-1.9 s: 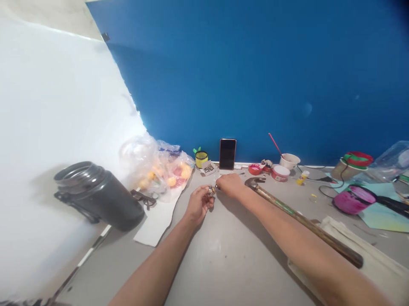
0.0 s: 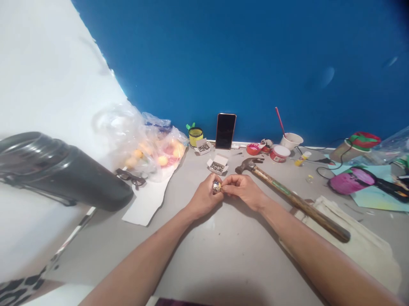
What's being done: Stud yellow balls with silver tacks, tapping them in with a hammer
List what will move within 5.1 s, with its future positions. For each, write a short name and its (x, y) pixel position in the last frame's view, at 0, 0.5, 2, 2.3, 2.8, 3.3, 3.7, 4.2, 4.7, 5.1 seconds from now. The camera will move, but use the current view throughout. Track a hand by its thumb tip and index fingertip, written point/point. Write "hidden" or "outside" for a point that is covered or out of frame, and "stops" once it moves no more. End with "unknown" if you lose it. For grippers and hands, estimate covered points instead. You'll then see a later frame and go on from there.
yellow ball studded with silver tacks: (217, 186) (217, 186) (213, 182) (211, 180) (209, 179) (211, 179) (210, 178) (211, 177) (210, 174) (202, 171)
claw hammer with wooden handle: (289, 196) (289, 196) (289, 196) (290, 193) (270, 185) (275, 182) (275, 178) (293, 188) stops
left hand: (223, 193)/(219, 188) (225, 192)/(219, 189) (223, 188)/(217, 179) (221, 189)/(216, 179) (222, 186)/(217, 177) (222, 185)/(217, 174) (223, 186)/(217, 174) (206, 166)/(216, 170) (208, 169)/(213, 170) (201, 162)/(206, 167)
right hand: (221, 189)/(223, 190) (222, 190)/(224, 191) (242, 170)/(239, 170) (255, 173)/(261, 174) (238, 171)/(239, 166) (239, 171)/(239, 170) (240, 171)/(238, 164) (257, 164)/(258, 158) (254, 168)/(257, 168) (224, 164)/(223, 168)

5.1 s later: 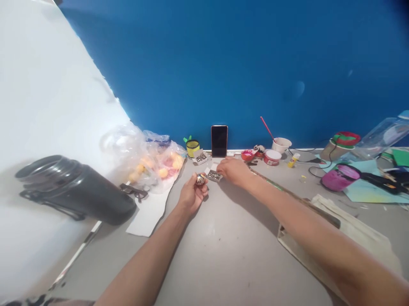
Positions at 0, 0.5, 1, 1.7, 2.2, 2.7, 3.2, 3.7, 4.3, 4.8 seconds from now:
silver tack: hidden hidden hidden hidden hidden hidden hidden (216, 169) (208, 175) (213, 171)
left hand: (198, 171)/(204, 175) (197, 171)/(203, 175) (195, 172)/(204, 175) (203, 177)/(203, 178) stops
right hand: (220, 171)/(220, 175) (214, 176)/(214, 178) (213, 175)/(213, 177) (217, 173)/(215, 174) (218, 171)/(216, 173) (218, 171)/(216, 173) (217, 172)/(215, 173) (218, 169)/(217, 172) (211, 174)/(212, 176) (215, 171)/(217, 173)

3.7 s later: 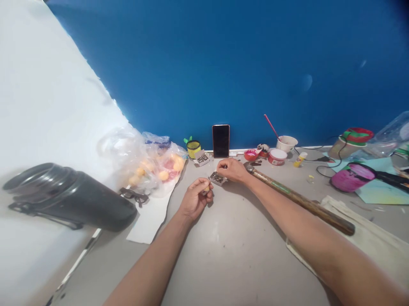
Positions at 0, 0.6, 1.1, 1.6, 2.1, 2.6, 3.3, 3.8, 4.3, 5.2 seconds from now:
yellow ball studded with silver tacks: (206, 189) (196, 185) (196, 186) (201, 190) (204, 180) (201, 183) (203, 182) (202, 182) (201, 180) (203, 184)
silver tack: (218, 171) (209, 177) (215, 173) (205, 179) (212, 168) (208, 175) (211, 174) (210, 175) (209, 177) (207, 183)
left hand: (210, 183)/(207, 185) (207, 181)/(206, 182) (207, 182)/(206, 185) (207, 180)/(205, 183) (212, 185)/(208, 175) (207, 189)/(204, 180) (210, 188)/(207, 176) (208, 188)/(206, 177) (208, 182)/(207, 175) (209, 189)/(208, 185)
right hand: (220, 171)/(219, 174) (213, 176)/(214, 179) (217, 173)/(219, 175) (206, 181)/(205, 182) (213, 168)/(213, 167) (210, 178)/(210, 176) (212, 175)/(212, 173) (211, 177)/(211, 175) (210, 179)/(211, 177) (208, 183)/(208, 182)

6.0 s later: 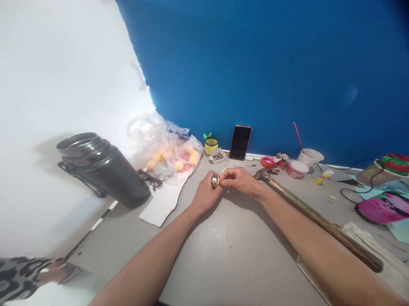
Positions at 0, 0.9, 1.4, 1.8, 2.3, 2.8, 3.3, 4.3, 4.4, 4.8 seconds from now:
yellow ball studded with silver tacks: (215, 181) (214, 182) (212, 181) (213, 179) (218, 182) (221, 186) (221, 186) (222, 190) (222, 188) (227, 184)
claw hammer with wooden handle: (309, 211) (309, 211) (309, 211) (304, 210) (303, 195) (280, 192) (287, 194) (281, 195) (286, 195) (309, 207)
left hand: (220, 186)/(219, 183) (218, 186)/(216, 185) (217, 184)/(215, 184) (220, 185)/(216, 180) (222, 189)/(222, 183) (226, 195)/(228, 187) (225, 195)/(225, 188) (226, 200)/(226, 194) (227, 198)/(226, 192) (233, 195)/(231, 181)
right hand: (220, 184)/(221, 184) (220, 185)/(219, 185) (218, 179)/(217, 181) (264, 177)/(268, 176) (267, 181)/(272, 177) (253, 186)/(257, 193) (256, 184)/(258, 190) (256, 189)/(257, 197) (256, 187)/(257, 194) (269, 181)/(270, 175)

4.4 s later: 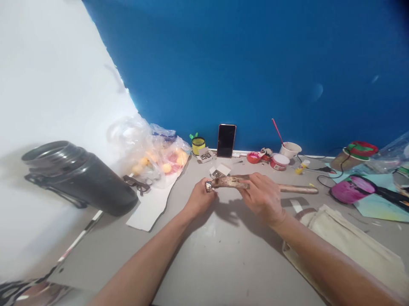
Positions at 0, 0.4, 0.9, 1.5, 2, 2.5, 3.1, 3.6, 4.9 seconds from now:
yellow ball studded with silver tacks: (209, 186) (213, 182) (215, 183) (199, 176) (200, 176) (200, 177) (202, 175) (204, 180) (211, 182)
claw hammer with wooden handle: (265, 186) (288, 196) stops
silver tack: hidden hidden hidden hidden hidden hidden (220, 166) (218, 174) (224, 182)
left hand: (215, 196)/(213, 190) (220, 192)/(218, 179) (213, 182)/(221, 180) (200, 172)/(199, 178) (200, 173)/(203, 174) (200, 173)/(203, 174) (209, 183)/(205, 170) (211, 187)/(211, 177) (217, 192)/(217, 179)
right hand: (239, 182)/(241, 188) (254, 175)/(255, 170) (256, 176)/(258, 177) (222, 173)/(220, 175) (219, 174)/(218, 174) (218, 175)/(218, 177) (221, 166)/(219, 169) (218, 178)/(218, 178) (224, 185)/(225, 185)

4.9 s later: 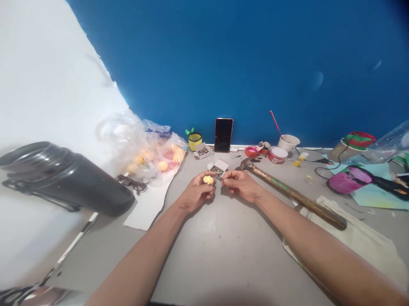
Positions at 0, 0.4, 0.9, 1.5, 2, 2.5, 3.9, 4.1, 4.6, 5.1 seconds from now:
claw hammer with wooden handle: (286, 190) (286, 190) (286, 190) (286, 190) (286, 190) (286, 190) (286, 190) (290, 189) (284, 177) (261, 181)
silver tack: (222, 178) (222, 179) (221, 180) (217, 186) (217, 188) (216, 188) hidden hidden hidden hidden
left hand: (215, 190)/(215, 175) (217, 189)/(215, 174) (218, 190)/(215, 181) (214, 192)/(217, 186) (214, 193)/(217, 187) (218, 191)/(216, 187) (211, 188)/(210, 179) (213, 188)/(214, 178) stops
right hand: (223, 182)/(223, 181) (223, 181)/(224, 181) (221, 182)/(223, 182) (217, 188)/(218, 188) (217, 188)/(218, 188) (216, 190)/(218, 189) (242, 166)/(248, 169) (250, 173)/(258, 170) (251, 164)/(253, 158) (230, 174)/(232, 171)

